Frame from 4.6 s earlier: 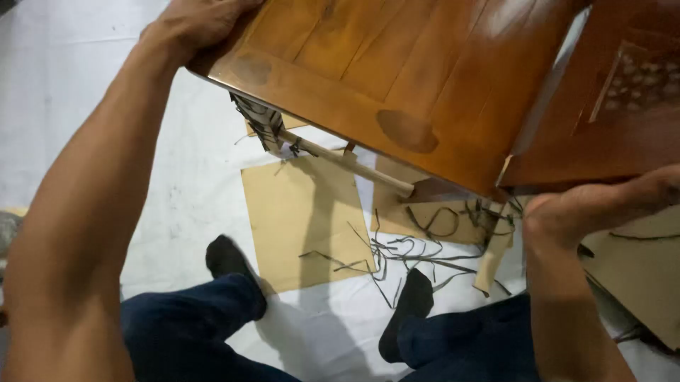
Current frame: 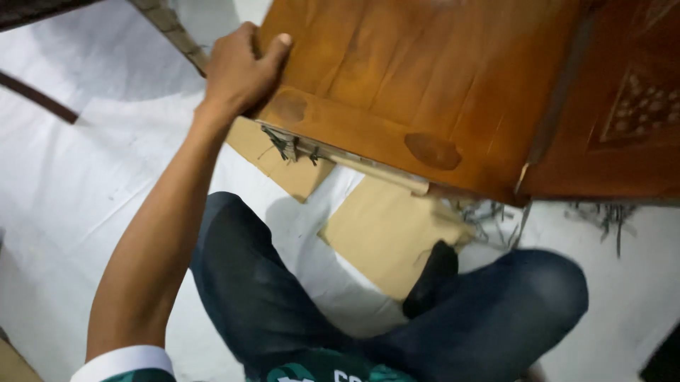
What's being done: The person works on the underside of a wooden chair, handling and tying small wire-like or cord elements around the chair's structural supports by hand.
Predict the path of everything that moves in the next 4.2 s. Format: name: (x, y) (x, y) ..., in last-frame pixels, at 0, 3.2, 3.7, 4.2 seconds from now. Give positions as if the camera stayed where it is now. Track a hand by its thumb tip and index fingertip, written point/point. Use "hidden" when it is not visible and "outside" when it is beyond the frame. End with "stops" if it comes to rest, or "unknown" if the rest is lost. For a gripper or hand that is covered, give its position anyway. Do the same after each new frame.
varnished wooden chair: (436, 80) hidden (402, 29) hidden
creased brown cardboard sheet: hidden (363, 53) (340, 54) (329, 6)
left hand: (282, 40)/(261, 53) (304, 26)/(301, 27) (291, 48)/(288, 44) (283, 38)/(280, 39)

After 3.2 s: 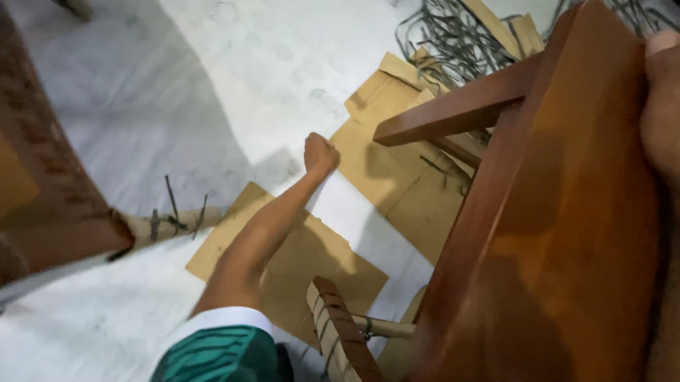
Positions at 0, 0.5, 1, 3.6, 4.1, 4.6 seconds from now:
varnished wooden chair: hidden (518, 236) hidden (552, 298) stops
creased brown cardboard sheet: (404, 175) (378, 179) (390, 164) hidden hidden hidden
black tying cord: hidden hidden hidden (504, 352) (504, 352) (492, 325)
black tying cord: hidden hidden hidden outside outside (467, 361)
left hand: (328, 142)/(323, 142) (316, 172)/(311, 167) (329, 202)/(322, 199) unknown

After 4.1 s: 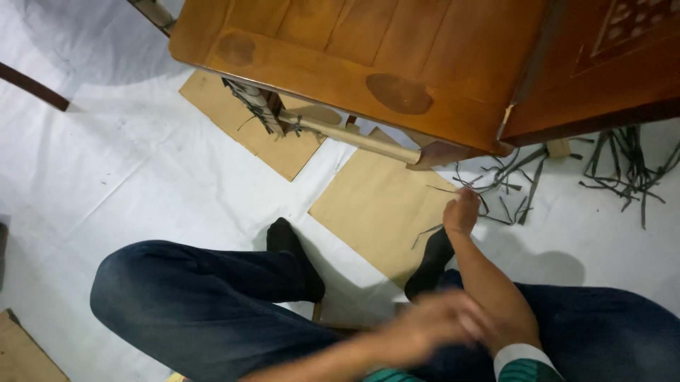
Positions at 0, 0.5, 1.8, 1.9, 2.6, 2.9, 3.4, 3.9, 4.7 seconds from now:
black tying cord: (446, 191) (458, 195) (345, 170) (348, 161) (320, 159) (303, 159) (296, 148) (311, 161) (322, 139)
black tying cord: (427, 232) (429, 229) (359, 177) (363, 175) (338, 169) (355, 189) (359, 187) (342, 185) (358, 188)
left hand: (464, 336)/(472, 340) (375, 234)/(377, 236) (344, 288)/(343, 288) (336, 289)/(334, 290) (316, 160)/(319, 165) (289, 135)/(296, 137) (282, 124)/(290, 126) (313, 147)/(314, 149) (289, 114)/(291, 120)
right hand: (455, 202)/(456, 192) (457, 214)/(472, 217) (343, 171)/(339, 176) (344, 171)/(339, 176) (322, 174)/(318, 175) (351, 217)/(353, 221) (354, 223)/(359, 227) (336, 188)/(341, 185) (325, 149)/(322, 148)

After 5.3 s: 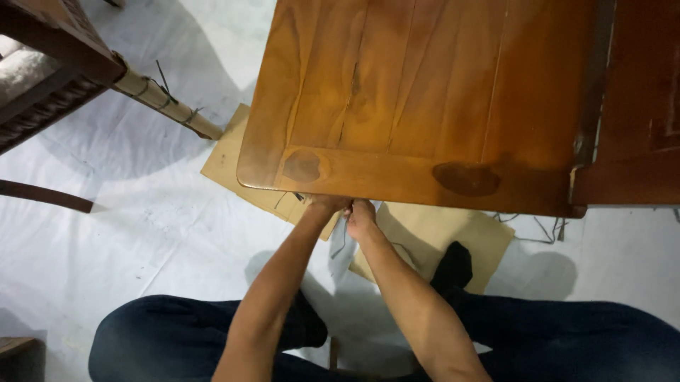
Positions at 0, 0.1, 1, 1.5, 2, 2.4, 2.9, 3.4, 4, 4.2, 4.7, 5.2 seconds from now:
black tying cord: (343, 236) (343, 233) (347, 196) (348, 200) (350, 203) (351, 205) (351, 207) (348, 205) (353, 201) stops
left hand: (332, 187)/(333, 193) (335, 185)/(336, 190) (351, 202)/(350, 203) (350, 200)/(349, 201) (348, 195)/(350, 199) (351, 188)/(351, 192) (350, 184)/(349, 189) (349, 198)/(343, 205) (353, 201)/(356, 199) (350, 198)/(350, 198) (341, 198)/(343, 199) (348, 197)/(344, 200)
right hand: (354, 194)/(352, 191) (353, 196)/(351, 192) (361, 185)/(360, 190) (365, 181)/(362, 185) (371, 197)/(368, 200) (350, 204)/(354, 185) (350, 205)/(349, 191) (354, 214)/(350, 216) (358, 200)/(356, 200) (363, 197)/(361, 201) (361, 191)/(359, 193) (357, 187)/(357, 191)

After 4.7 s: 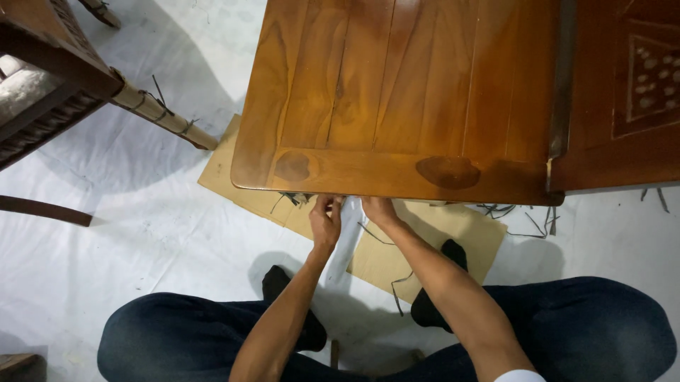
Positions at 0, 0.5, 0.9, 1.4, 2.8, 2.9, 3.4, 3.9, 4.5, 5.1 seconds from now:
black tying cord: (349, 199) (348, 199) (346, 198) (342, 197) (332, 197) (332, 197) (331, 197) (339, 198) (345, 197) (346, 196)
right hand: (358, 192)/(356, 195) (354, 189)/(354, 193) (352, 195)/(354, 199) (344, 197)/(350, 198) (355, 187)/(355, 190) (355, 188)/(356, 192) (350, 207)/(346, 202) (346, 201)/(341, 198) (350, 197)/(351, 196) (354, 192)/(354, 194)

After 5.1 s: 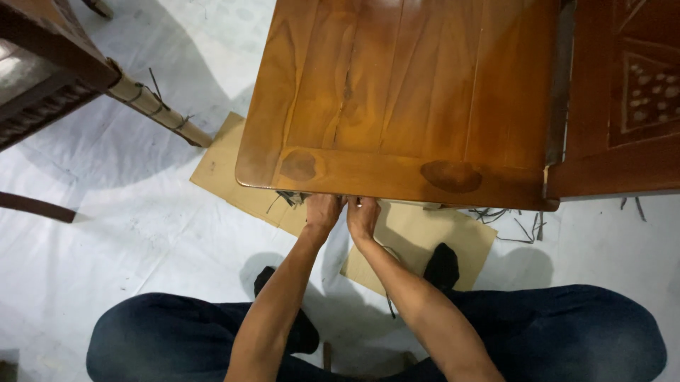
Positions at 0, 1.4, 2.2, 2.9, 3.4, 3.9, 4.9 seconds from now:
right hand: (353, 195)/(352, 198) (348, 198)/(345, 199) (347, 197)/(347, 196) (347, 199)/(346, 197) (346, 198)/(345, 201) (350, 202)/(348, 201) (356, 185)/(355, 183)

